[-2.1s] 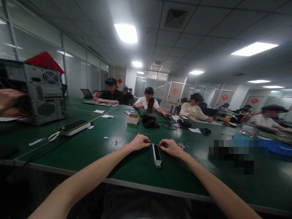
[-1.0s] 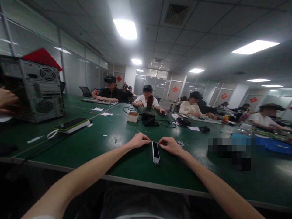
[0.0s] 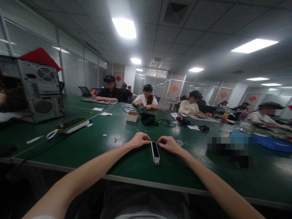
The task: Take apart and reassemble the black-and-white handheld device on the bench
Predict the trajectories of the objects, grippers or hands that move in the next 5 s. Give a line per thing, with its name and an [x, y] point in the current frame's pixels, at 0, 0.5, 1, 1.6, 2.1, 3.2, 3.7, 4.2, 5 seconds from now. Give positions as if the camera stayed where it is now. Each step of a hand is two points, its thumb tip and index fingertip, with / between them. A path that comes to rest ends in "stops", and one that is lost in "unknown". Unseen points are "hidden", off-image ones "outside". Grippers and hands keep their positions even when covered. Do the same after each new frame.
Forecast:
left hand: [151, 143]/[151, 142] [150, 144]/[150, 142] [150, 144]/[149, 142] [150, 144]/[150, 142] [151, 143]/[150, 142] [154, 140]/[155, 139] [147, 142]/[148, 141] [148, 144]/[149, 142] [146, 138]/[146, 139]
right hand: [160, 144]/[158, 144] [160, 144]/[158, 144] [160, 144]/[158, 145] [172, 138]/[170, 139] [167, 142]/[166, 143] [155, 138]/[154, 139] [161, 142]/[160, 143] [159, 144]/[158, 145] [169, 138]/[169, 139]

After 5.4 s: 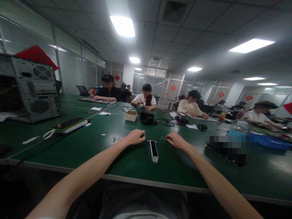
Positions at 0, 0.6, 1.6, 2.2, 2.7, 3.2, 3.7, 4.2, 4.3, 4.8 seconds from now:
left hand: [144, 137]/[144, 138] [145, 138]/[144, 139] [148, 139]/[151, 138] [153, 139]/[154, 138] [153, 139]/[155, 138] [144, 142]/[145, 141] [146, 142]/[147, 141] stops
right hand: [168, 140]/[166, 140] [168, 140]/[167, 140] [156, 137]/[154, 138] [154, 138]/[154, 139] [154, 138]/[154, 140] [161, 141]/[160, 141] [158, 143]/[158, 143] stops

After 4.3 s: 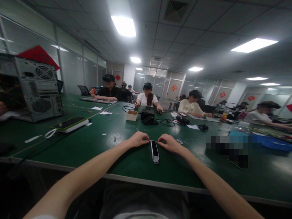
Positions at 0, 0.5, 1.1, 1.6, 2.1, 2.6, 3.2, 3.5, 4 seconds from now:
small gray metal bracket: hidden hidden [176, 143] [176, 135] [153, 139] [144, 142] [145, 143] [146, 143] hidden
left hand: [148, 142]/[149, 141] [148, 143]/[150, 141] [149, 141]/[151, 137] [150, 138]/[152, 133] [153, 135]/[152, 135] [143, 137]/[144, 139] [146, 138]/[146, 139] [146, 139]/[146, 140] [147, 140]/[150, 140]
right hand: [159, 143]/[158, 143] [157, 143]/[157, 143] [180, 135]/[180, 136] [179, 133]/[180, 135] [155, 138]/[155, 138] [162, 140]/[161, 140] [158, 142]/[157, 143] stops

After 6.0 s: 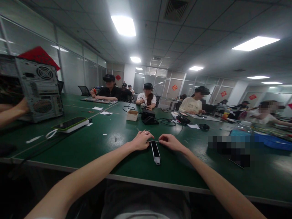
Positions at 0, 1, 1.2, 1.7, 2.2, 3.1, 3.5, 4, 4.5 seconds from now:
right hand: [160, 142]/[159, 141] [160, 144]/[158, 141] [159, 143]/[157, 141] [159, 143]/[157, 140] [167, 140]/[165, 139] [164, 139]/[163, 140] [162, 141]/[160, 142] [161, 142]/[158, 143] [161, 143]/[159, 143]

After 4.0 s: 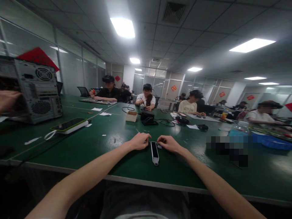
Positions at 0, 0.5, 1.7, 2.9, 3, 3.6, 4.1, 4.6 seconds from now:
left hand: [147, 142]/[151, 139] [147, 142]/[151, 139] [148, 142]/[151, 139] [153, 140]/[154, 139] [154, 140]/[154, 139] [151, 137]/[153, 137] [147, 141]/[149, 142] [148, 141]/[149, 142]
right hand: [160, 143]/[158, 143] [160, 144]/[158, 143] [168, 136]/[166, 136] [155, 140]/[155, 139] [155, 139]/[156, 138] [156, 139]/[156, 137] [160, 143]/[160, 143] [159, 144]/[158, 145]

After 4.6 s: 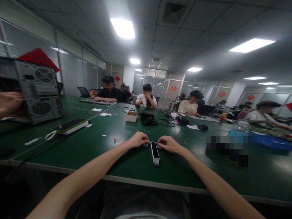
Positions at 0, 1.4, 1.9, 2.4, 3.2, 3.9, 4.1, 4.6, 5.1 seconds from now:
right hand: [159, 144]/[158, 145] [159, 145]/[158, 145] [159, 145]/[158, 145] [163, 138]/[161, 138] [162, 143]/[162, 143] [159, 144]/[159, 145] [159, 143]/[158, 145] stops

